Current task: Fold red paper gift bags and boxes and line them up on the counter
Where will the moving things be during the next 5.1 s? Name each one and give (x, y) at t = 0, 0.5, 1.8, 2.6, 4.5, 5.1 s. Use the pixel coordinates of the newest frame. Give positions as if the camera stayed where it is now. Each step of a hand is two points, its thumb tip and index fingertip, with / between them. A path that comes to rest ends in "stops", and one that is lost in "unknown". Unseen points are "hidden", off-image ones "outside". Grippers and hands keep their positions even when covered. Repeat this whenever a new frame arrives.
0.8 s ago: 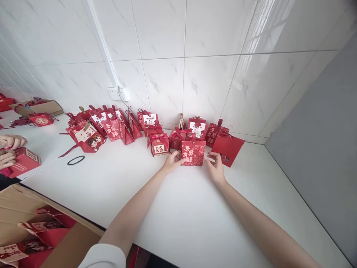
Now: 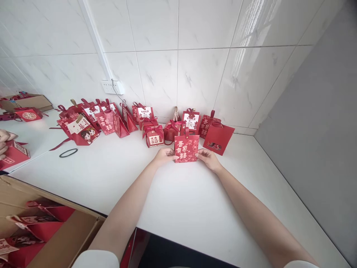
left hand: (179, 159)/(176, 156) (177, 161)/(176, 159) (182, 159)/(181, 162) (181, 162)/(179, 164) stops
right hand: (197, 155)/(196, 155) (196, 161)/(197, 160) (190, 157)/(192, 159) (192, 161)/(193, 161) (190, 160)/(191, 161) (190, 161)/(193, 163)

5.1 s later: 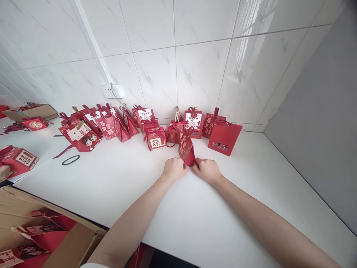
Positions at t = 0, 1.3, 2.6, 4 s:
left hand: (185, 165)/(182, 167) (178, 150)/(177, 147) (179, 150)/(183, 149) (177, 168)/(178, 164)
right hand: (195, 163)/(198, 166) (198, 154)/(198, 151) (203, 149)/(198, 151) (199, 167)/(200, 167)

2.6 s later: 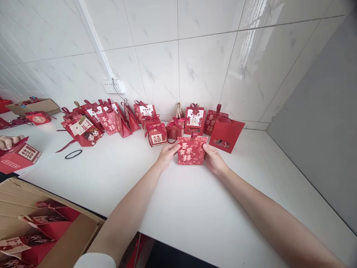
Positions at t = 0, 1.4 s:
left hand: (180, 146)/(183, 145) (178, 164)/(178, 160)
right hand: (204, 145)/(198, 147) (200, 164)/(200, 163)

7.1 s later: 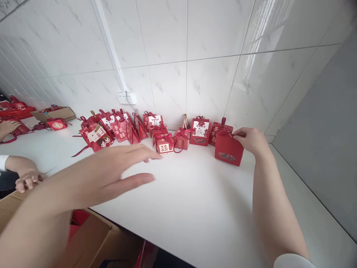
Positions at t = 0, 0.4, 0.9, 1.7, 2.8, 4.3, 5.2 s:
plain red gift bag with window: (229, 149) (200, 163) (196, 166) (195, 167) (193, 154) (195, 164) (197, 162)
left hand: (140, 164)/(145, 150) (188, 161)/(188, 143) (194, 147)/(194, 148) (196, 147)/(188, 152) (191, 132)/(187, 140) (195, 156)/(194, 152) (198, 154)/(197, 152)
right hand: (238, 138)/(236, 136) (210, 146)/(206, 145) (201, 154)/(194, 151) (203, 151)/(197, 151) (202, 144)/(200, 143) (205, 152)/(202, 153) (215, 155)/(208, 155)

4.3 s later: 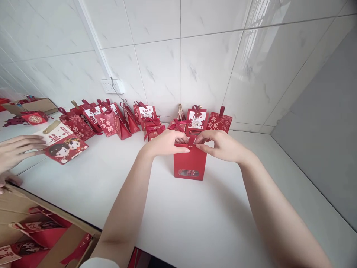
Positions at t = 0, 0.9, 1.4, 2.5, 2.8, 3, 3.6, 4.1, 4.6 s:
left hand: (190, 151)/(188, 146) (193, 149)/(191, 147) (196, 145)/(194, 145) (200, 144)/(192, 148) (195, 149)/(191, 149) (193, 147)/(191, 146) (193, 148)/(190, 148) (193, 144)/(191, 145) (192, 143)/(191, 144)
right hand: (201, 146)/(197, 148) (213, 150)/(205, 150) (196, 141)/(196, 145) (196, 130)/(195, 140) (203, 131)/(203, 134) (195, 143)/(198, 142) (194, 141)/(199, 148) (198, 143)/(197, 147) (206, 140)/(199, 142)

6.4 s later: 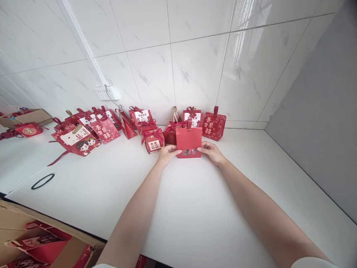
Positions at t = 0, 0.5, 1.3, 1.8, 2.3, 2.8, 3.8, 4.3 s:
plain red gift bag with window: (189, 142) (190, 145) (189, 142) (189, 147) (187, 148) (185, 149) (193, 149) (191, 147)
left hand: (181, 151)/(180, 149) (184, 157)/(184, 159) (187, 155)/(183, 158) (188, 159)/(186, 163) (194, 167)/(190, 168) (174, 144)/(173, 140) (182, 161)/(180, 158) (182, 163)/(180, 158)
right hand: (199, 149)/(199, 147) (200, 145)/(198, 142) (197, 154)/(199, 159) (197, 159)/(200, 163) (199, 153)/(197, 152) (199, 149)/(195, 146) (209, 159)/(207, 156) (205, 162)/(205, 159)

